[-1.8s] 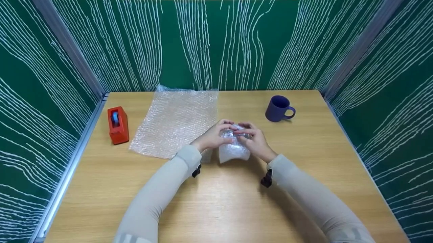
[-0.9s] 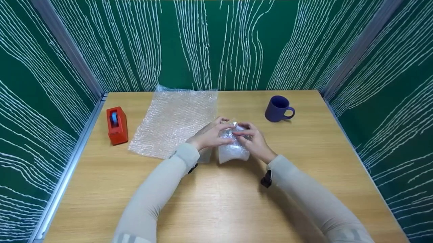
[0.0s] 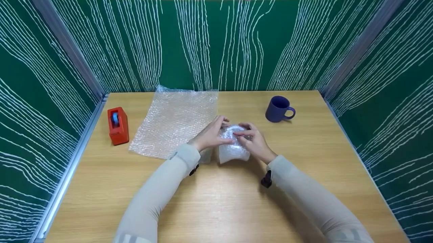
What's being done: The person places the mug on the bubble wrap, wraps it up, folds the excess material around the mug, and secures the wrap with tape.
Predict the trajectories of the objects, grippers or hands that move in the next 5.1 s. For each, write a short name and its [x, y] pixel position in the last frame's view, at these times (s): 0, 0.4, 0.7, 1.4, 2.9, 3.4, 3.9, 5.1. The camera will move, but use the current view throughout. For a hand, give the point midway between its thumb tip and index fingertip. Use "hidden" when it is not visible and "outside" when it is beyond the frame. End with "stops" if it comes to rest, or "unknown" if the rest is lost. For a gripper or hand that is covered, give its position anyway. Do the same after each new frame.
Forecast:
bubble-wrapped white mug: [234, 144] [234, 144] [234, 144] [234, 144] [237, 131] [241, 120] [245, 113] [244, 109]
left hand: [242, 130] [245, 134] [245, 132] [245, 131] [218, 133] [205, 139] [190, 139] [171, 137]
right hand: [244, 133] [244, 134] [244, 134] [246, 132] [247, 130] [251, 118] [255, 110] [246, 108]

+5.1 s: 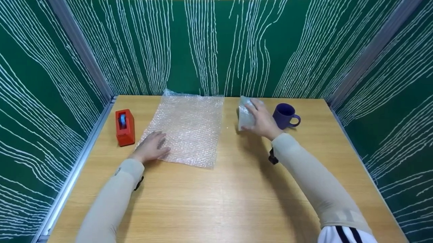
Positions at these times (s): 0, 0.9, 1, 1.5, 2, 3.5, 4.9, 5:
clear bubble wrap sheet: [184, 130] [186, 130] [188, 131] [193, 137] [195, 143] [208, 159] [220, 169] [220, 169]
left hand: [176, 140] [177, 146] [178, 147] [182, 157] [183, 156] [197, 167] [199, 157] [201, 159]
right hand: [252, 114] [226, 142] [224, 145] [220, 160] [227, 168] [261, 159] [254, 164] [256, 164]

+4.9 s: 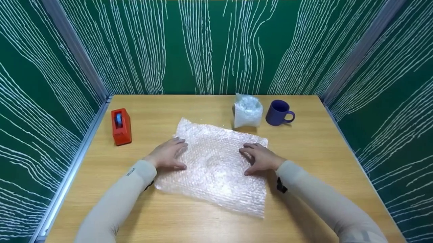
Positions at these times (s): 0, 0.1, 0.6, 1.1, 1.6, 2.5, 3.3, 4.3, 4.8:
clear bubble wrap sheet: [216, 165] [217, 165] [223, 165] stops
left hand: [196, 154] [198, 156] [203, 160] stops
right hand: [250, 160] [252, 160] [257, 156] [271, 132] [282, 115] [289, 104] [289, 106] [287, 108] [287, 110]

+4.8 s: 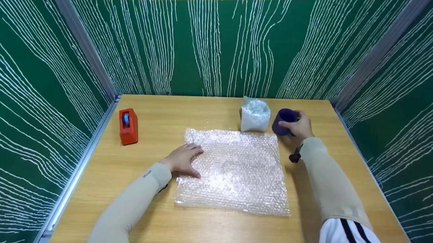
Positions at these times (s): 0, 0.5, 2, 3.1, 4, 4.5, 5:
dark purple mug: [284, 122] [287, 117] [270, 123] [244, 149] [234, 162] stops
right hand: [295, 115] [299, 110] [280, 118] [254, 145] [244, 159] stops

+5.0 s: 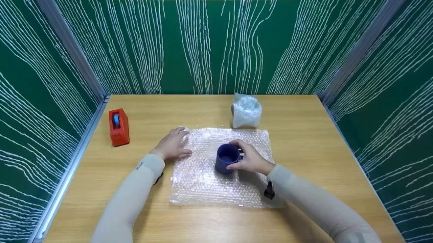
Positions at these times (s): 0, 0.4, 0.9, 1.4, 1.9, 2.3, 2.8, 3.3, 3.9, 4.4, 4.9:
clear bubble wrap sheet: [224, 165] [224, 164] [224, 165] [225, 165] [225, 167] [226, 167] [227, 169] [228, 170] stops
left hand: [199, 141] [195, 133] [193, 126] [201, 126] [212, 129] [219, 133] [229, 139] [236, 145] stops
right hand: [236, 154] [236, 155] [236, 155] [236, 154] [236, 154] [236, 154] [242, 141] [241, 141] [243, 150] [249, 158] [249, 156]

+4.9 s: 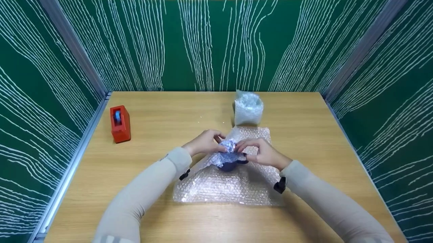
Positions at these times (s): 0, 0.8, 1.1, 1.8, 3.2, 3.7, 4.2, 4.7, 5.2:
right hand: [250, 154] [240, 141] [239, 140] [239, 143] [262, 157] [272, 170] [278, 177] [282, 181] [281, 183]

